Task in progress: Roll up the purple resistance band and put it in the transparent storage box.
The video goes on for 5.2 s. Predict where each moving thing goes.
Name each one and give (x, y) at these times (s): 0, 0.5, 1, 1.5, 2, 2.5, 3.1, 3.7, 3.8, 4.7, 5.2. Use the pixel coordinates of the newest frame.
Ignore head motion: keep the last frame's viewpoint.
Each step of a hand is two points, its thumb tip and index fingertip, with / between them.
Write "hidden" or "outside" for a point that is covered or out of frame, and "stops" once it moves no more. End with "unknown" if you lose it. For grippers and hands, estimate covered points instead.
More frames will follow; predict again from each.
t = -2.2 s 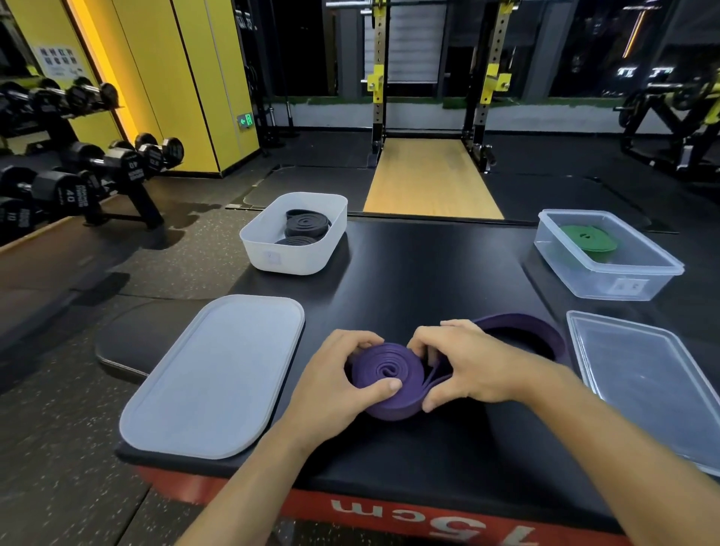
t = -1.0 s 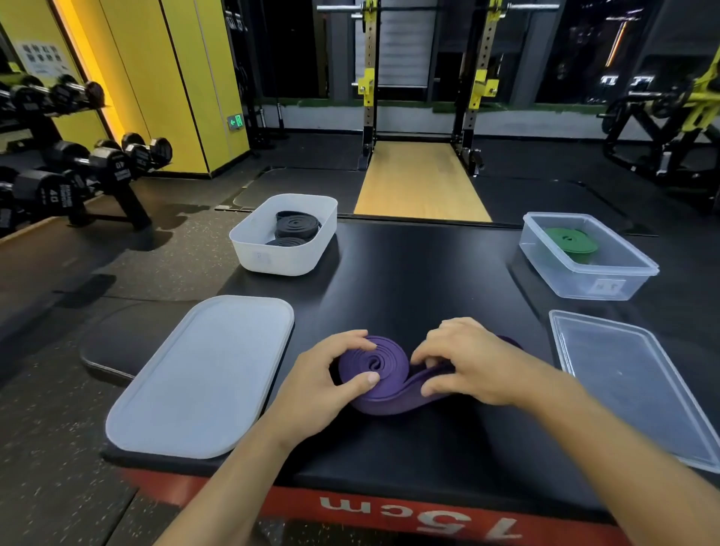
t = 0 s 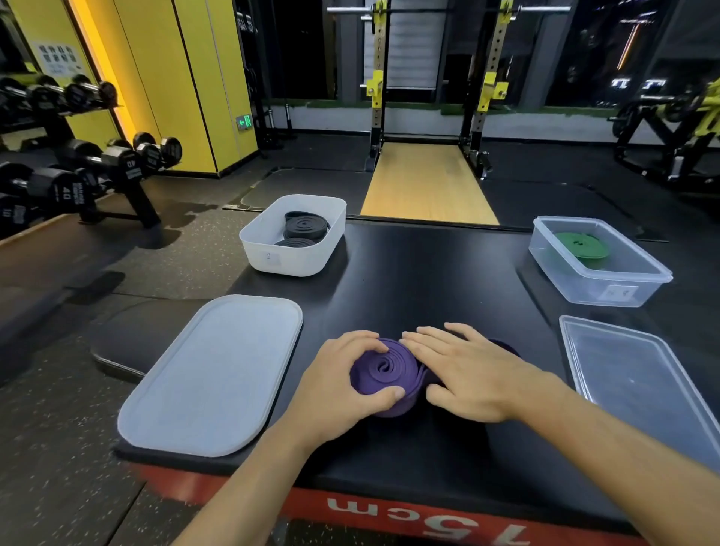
purple resistance band: (387, 375) (394, 377) (390, 368) (396, 372) (397, 372) (394, 374) (404, 374) (393, 370) stops
left hand: (400, 393)/(389, 351) (397, 399)/(383, 334) (375, 362)/(384, 347) (377, 366)/(391, 365) (392, 382)/(394, 362) (393, 382)/(391, 362) (388, 372)/(380, 355) (381, 371)/(389, 362) (378, 370)/(391, 362) (382, 382)/(401, 372) (396, 407)/(402, 371)
right hand: (426, 379)/(400, 334) (419, 417)/(385, 326) (369, 415)/(404, 358) (456, 397)/(452, 386) (431, 369)/(419, 351) (437, 379)/(395, 328) (402, 419)/(400, 331) (429, 406)/(433, 371) (433, 409)/(431, 375) (431, 385)/(427, 370) (429, 385)/(432, 355)

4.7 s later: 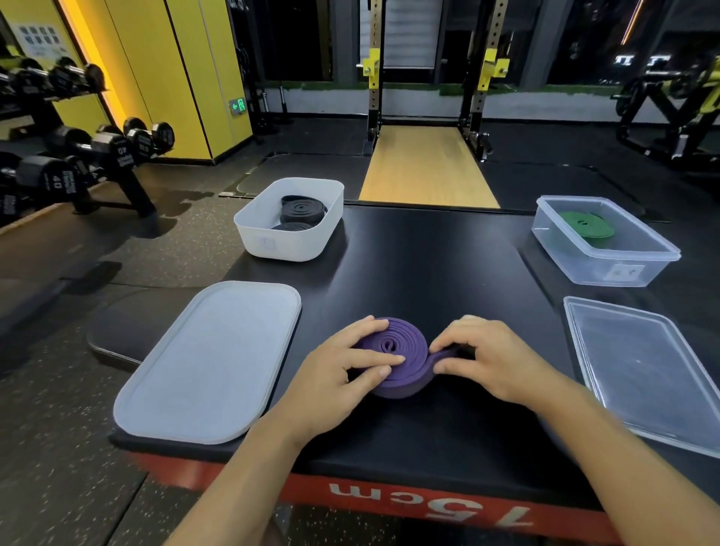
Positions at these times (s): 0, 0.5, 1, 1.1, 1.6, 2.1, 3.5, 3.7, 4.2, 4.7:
purple resistance band: (394, 355) (392, 352) (393, 350) (395, 348) (396, 349) (446, 345) (613, 225) (600, 236) (596, 235) (590, 241)
left hand: (383, 366)/(402, 356) (398, 391)/(403, 355) (371, 386)/(385, 314) (366, 375)/(379, 315) (381, 358)/(389, 335) (436, 365)/(439, 324) (587, 234)/(586, 214) (579, 233)/(579, 212) (583, 238)/(590, 221) (586, 239)/(598, 224)
right hand: (434, 368)/(429, 353) (431, 368)/(435, 338) (390, 389)/(412, 346) (377, 392)/(414, 338) (370, 379)/(420, 314) (424, 381)/(466, 306) (597, 235)/(607, 215) (589, 240)/(594, 230) (589, 244)/(597, 235) (578, 254)/(599, 235)

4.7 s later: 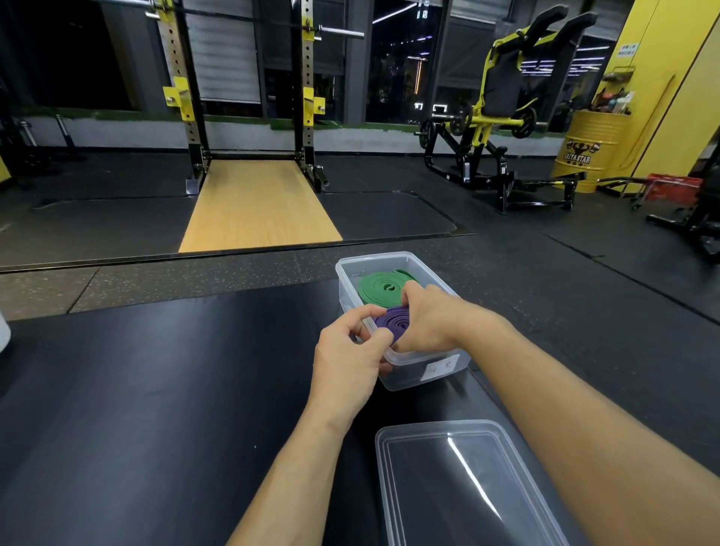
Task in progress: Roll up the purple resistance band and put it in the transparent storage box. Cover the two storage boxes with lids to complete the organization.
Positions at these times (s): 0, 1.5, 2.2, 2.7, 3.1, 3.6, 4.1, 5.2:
purple resistance band: (396, 323) (395, 324) (399, 324) (425, 359) stops
transparent storage box: (405, 322) (401, 323) (405, 328) (424, 332) (447, 388) stops
transparent lid: (464, 487) (464, 487) (464, 487) (464, 487) (464, 487) (470, 532) (474, 530) (483, 462)
left hand: (386, 332)/(395, 310) (387, 336)/(392, 339) (382, 332)/(388, 307) (387, 339)/(372, 307) (380, 410)/(387, 409) (375, 434)/(391, 415) (369, 414)/(394, 414) (371, 378)/(370, 393)
right hand: (385, 347)/(405, 312) (386, 354)/(408, 312) (381, 336)/(403, 319) (418, 342)/(422, 328) outside outside (381, 543)/outside (507, 380)/(509, 392)

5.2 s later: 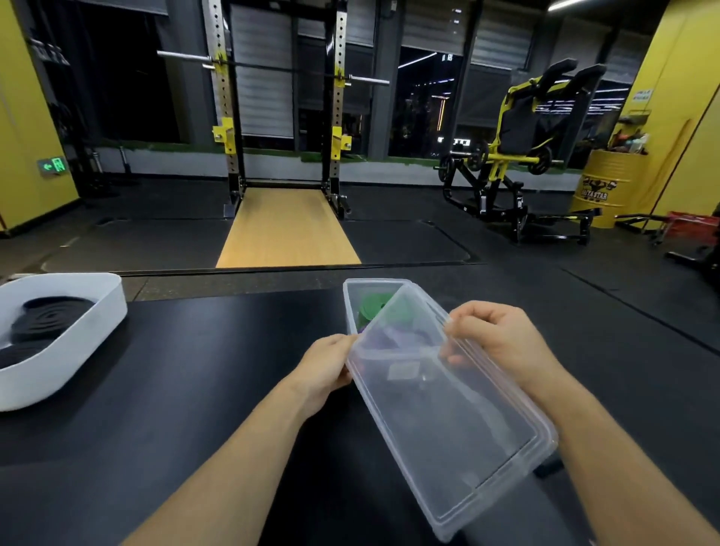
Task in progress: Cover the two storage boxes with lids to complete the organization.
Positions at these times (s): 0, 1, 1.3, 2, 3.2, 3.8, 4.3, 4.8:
transparent storage box: (395, 331) (365, 386) (365, 386) (365, 387) (352, 388) (364, 369) stops
transparent lid: (444, 403) (368, 356) (367, 357) (365, 361) (349, 361) (362, 345) stops
white storage box: (54, 337) (54, 337) (54, 337) (54, 337) (54, 337) (54, 337) (54, 337) outside
left hand: (371, 341)/(370, 354) (314, 340)/(324, 327) (310, 340)/(326, 330) (310, 300)/(318, 314) (288, 336)/(288, 359) (154, 399)/(162, 421) outside outside
right hand: (447, 332)/(446, 337) (405, 334)/(415, 341) (407, 331)/(407, 340) (395, 317)/(388, 316) (360, 308)/(375, 315) (188, 372)/(187, 383) outside (63, 386)/(80, 395)

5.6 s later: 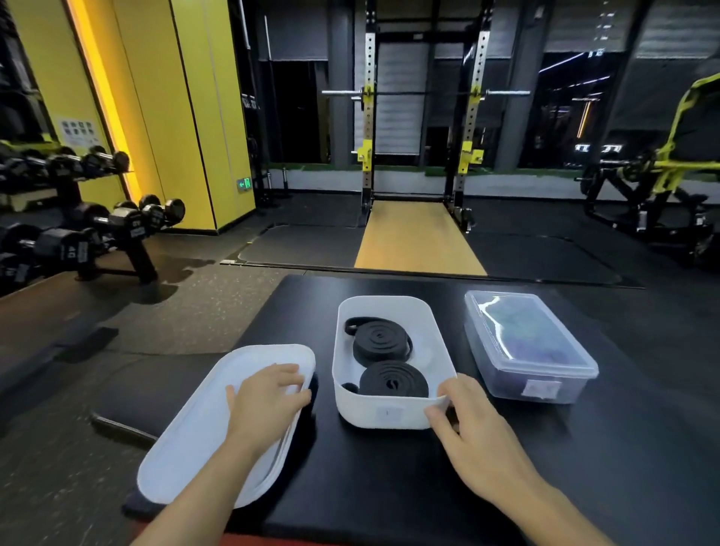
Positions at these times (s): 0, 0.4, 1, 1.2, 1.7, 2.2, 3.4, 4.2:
white storage box: (391, 362) (397, 366) (397, 366) (397, 366) (397, 366) (397, 366) (393, 369) (409, 354)
white lid: (231, 422) (282, 353) (309, 266) (331, 273) (402, 345) (396, 349) (392, 354) (400, 335)
left hand: (310, 389)/(313, 382) (310, 307)/(308, 292) (275, 217)/(295, 219) (296, 228)/(313, 239) (359, 320)/(371, 320) (345, 327)/(344, 339) (353, 302)/(351, 292) (404, 328)/(389, 310)
right hand: (430, 405)/(442, 410) (417, 369)/(443, 412) (372, 297)/(376, 281) (376, 289)/(373, 282) (443, 326)/(456, 349) (430, 328)/(448, 345) (424, 316)/(437, 302) (422, 318)/(431, 302)

